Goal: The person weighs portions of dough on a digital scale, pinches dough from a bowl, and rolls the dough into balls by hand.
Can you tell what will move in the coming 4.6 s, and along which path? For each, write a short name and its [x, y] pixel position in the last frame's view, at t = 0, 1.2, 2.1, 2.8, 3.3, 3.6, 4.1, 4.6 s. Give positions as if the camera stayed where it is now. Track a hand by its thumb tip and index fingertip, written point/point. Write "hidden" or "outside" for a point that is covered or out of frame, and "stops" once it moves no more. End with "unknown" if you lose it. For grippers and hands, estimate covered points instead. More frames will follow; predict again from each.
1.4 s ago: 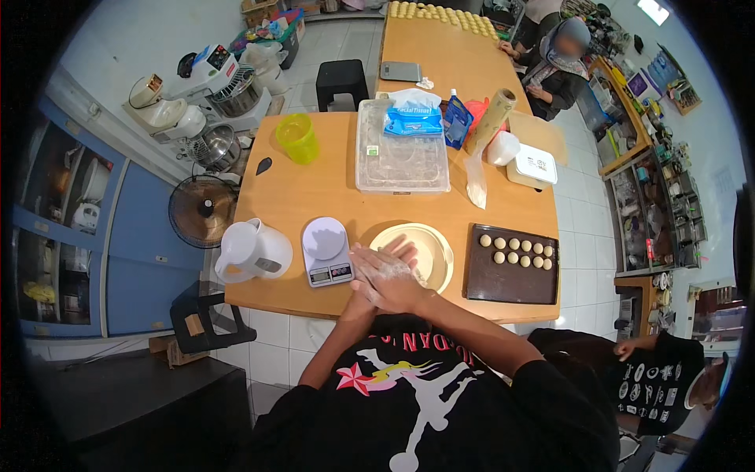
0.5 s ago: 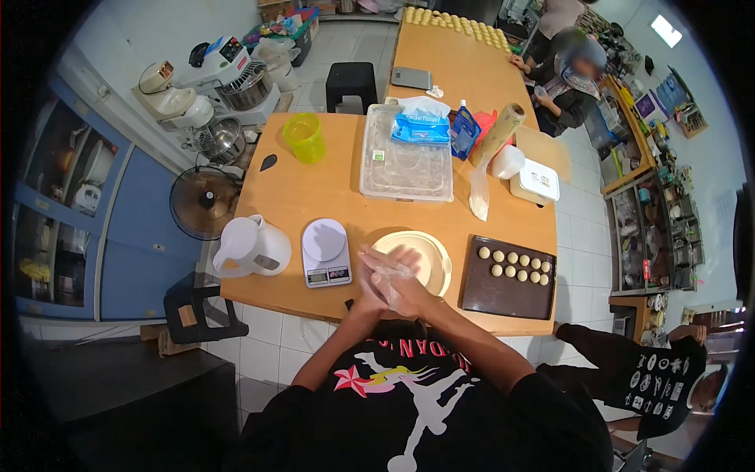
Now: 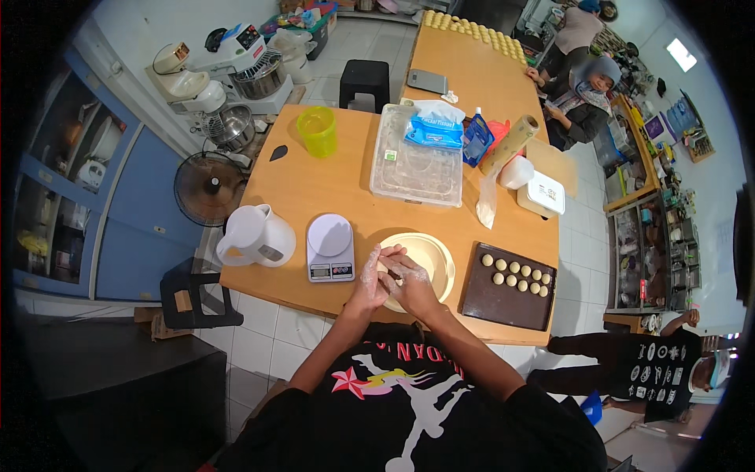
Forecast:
small pale dough ball: [382, 276] [332, 232] [324, 235] [328, 234] [334, 238] [355, 258] [399, 267] [394, 269]
left hand: [376, 247]/[395, 249] [321, 272]/[325, 269] [303, 272]/[309, 269] [302, 270]/[307, 264] [320, 264]/[324, 261] [351, 255]/[351, 249] [398, 260]/[397, 257] [395, 256]/[398, 252]
right hand: [382, 279]/[384, 259] [332, 235]/[331, 222] [356, 265]/[354, 263] [329, 236]/[327, 219] [335, 240]/[337, 229] [360, 262]/[360, 250] [410, 266]/[410, 265] [406, 282]/[416, 275]

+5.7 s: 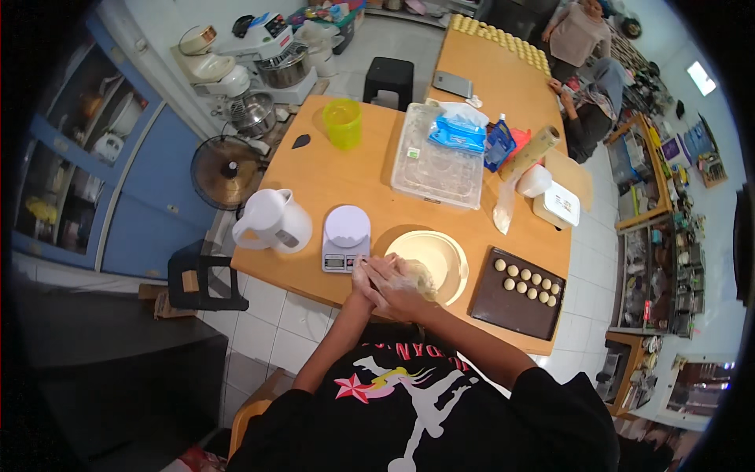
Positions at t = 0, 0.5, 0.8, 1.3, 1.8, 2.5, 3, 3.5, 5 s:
small pale dough ball: hidden [362, 267] [350, 263] [351, 226] [344, 226] [344, 226] [351, 225] [379, 258] [395, 263]
left hand: [362, 251]/[396, 251] [355, 257]/[370, 252] [340, 259]/[353, 253] [330, 267]/[338, 264] [322, 262]/[330, 261] [313, 264]/[323, 262] [330, 262]/[338, 261] [378, 246]/[383, 246] [392, 241]/[405, 240]
right hand: [370, 289]/[365, 263] [365, 276]/[363, 255] [351, 267]/[348, 249] [351, 228]/[350, 217] [356, 258]/[358, 247] [353, 232]/[355, 222] [351, 227]/[353, 217] [385, 259]/[387, 252] [404, 245]/[404, 230]

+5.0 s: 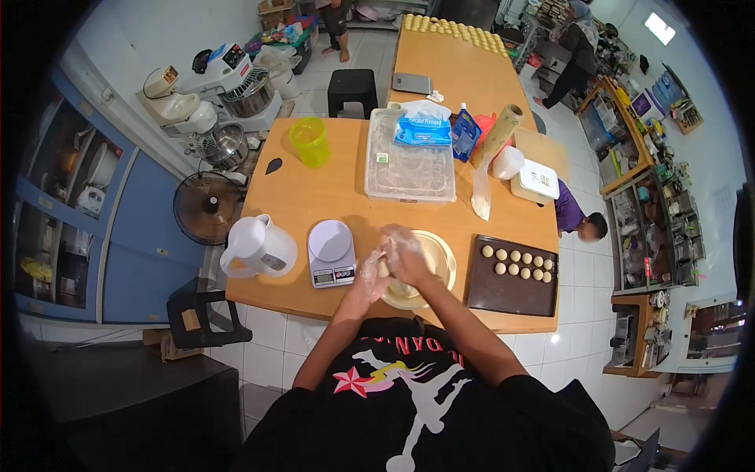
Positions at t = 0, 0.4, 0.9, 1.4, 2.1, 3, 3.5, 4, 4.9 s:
small pale dough ball: [383, 267] [371, 271] [357, 275] [348, 249] [335, 241] [336, 239] [339, 243] [373, 263] [379, 258]
left hand: [377, 246]/[390, 243] [360, 256]/[394, 251] [350, 261]/[365, 256] [331, 277]/[340, 274] [309, 287]/[313, 283] [309, 289]/[317, 286] [320, 281]/[325, 278] [363, 257]/[370, 257] [377, 245]/[378, 246]
right hand: [389, 248]/[387, 234] [371, 269]/[373, 247] [358, 278]/[362, 259] [345, 252]/[347, 240] [344, 252]/[343, 234] [341, 247]/[339, 230] [341, 247]/[345, 239] [373, 265]/[374, 258] [414, 268]/[421, 266]

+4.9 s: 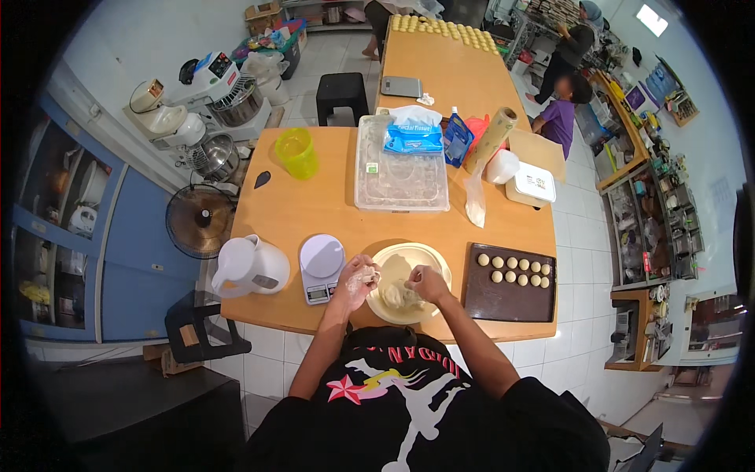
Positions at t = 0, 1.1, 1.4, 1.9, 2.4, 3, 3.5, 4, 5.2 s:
small pale dough ball: [369, 275] hidden hidden [359, 277] [334, 264] [325, 257] [323, 256] [323, 256] [346, 274]
left hand: [368, 261]/[368, 263] [341, 263]/[382, 257] [334, 270]/[366, 264] [347, 278]/[352, 270] [322, 288]/[329, 282] [303, 310]/[312, 304] [298, 303]/[305, 298] [299, 302]/[307, 297] [340, 271]/[340, 264]
right hand: [407, 281]/[414, 278] [348, 286]/[345, 264] [356, 294]/[354, 272] [357, 284]/[361, 269] [331, 266]/[335, 255] [327, 256]/[326, 245] [359, 288]/[359, 286] [343, 272]/[340, 259] [350, 274]/[352, 267]

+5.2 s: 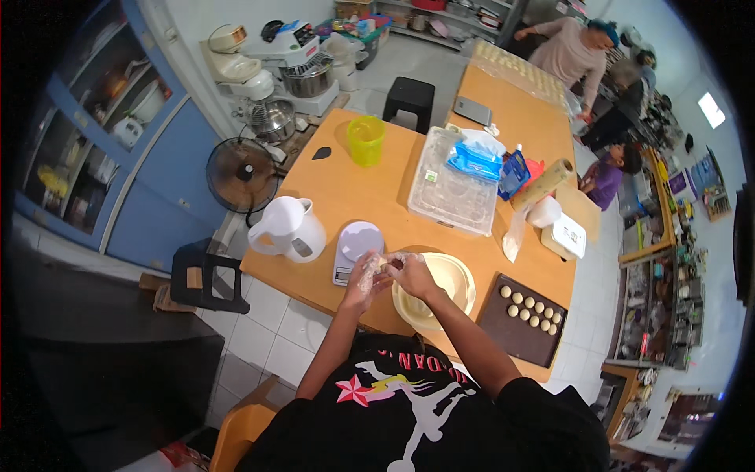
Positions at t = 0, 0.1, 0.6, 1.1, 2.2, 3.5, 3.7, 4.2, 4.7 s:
small pale dough ball: [382, 264] [395, 271] [419, 279] [414, 276] [400, 278] hidden hidden hidden [367, 275]
left hand: [378, 260]/[379, 254] [393, 264]/[394, 256] [419, 270]/[415, 272] [416, 270]/[411, 271] [404, 253]/[410, 250] [368, 270]/[405, 262] [361, 263]/[399, 254] [359, 261]/[394, 253] [356, 262]/[372, 254]
right hand: [388, 265]/[390, 260] [399, 270]/[401, 266] [427, 279]/[425, 279] [423, 276]/[425, 275] [432, 256]/[435, 250] [374, 280]/[378, 258] [379, 281]/[382, 257] [365, 281]/[362, 259] [366, 280]/[365, 268]

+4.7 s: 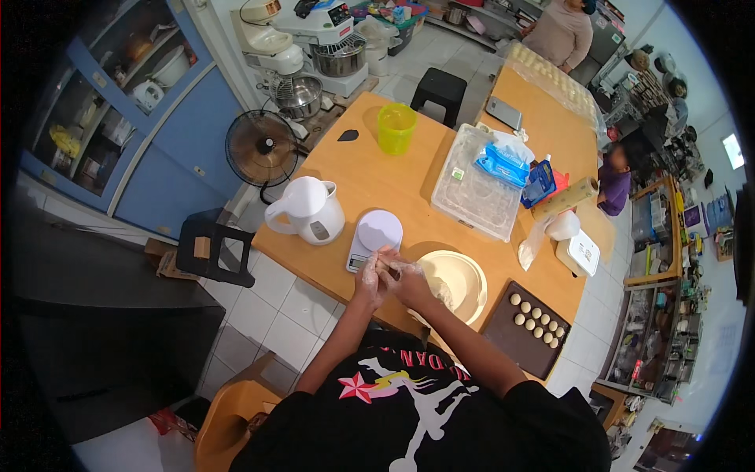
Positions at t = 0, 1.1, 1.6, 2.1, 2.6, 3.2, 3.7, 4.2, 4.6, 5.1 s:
small pale dough ball: [381, 267] [378, 227] [378, 227] [383, 228] [386, 255] [440, 292] [440, 297] [439, 296] [447, 299] [442, 301]
left hand: [372, 252]/[388, 246] [342, 262]/[351, 260] [338, 263]/[346, 261] [340, 264]/[348, 263] [379, 250]/[389, 254] [439, 304]/[443, 290] [433, 305]/[445, 290] [440, 294]/[440, 290] [447, 280]/[451, 295] [441, 283]/[449, 298]
right hand: [381, 272]/[381, 260] [387, 238]/[389, 235] [395, 255]/[396, 253] [382, 231]/[384, 220] [388, 255]/[392, 251] [443, 315]/[450, 312] [449, 318]/[450, 315] [448, 306]/[449, 305] [437, 299]/[448, 295] [440, 303]/[441, 299]

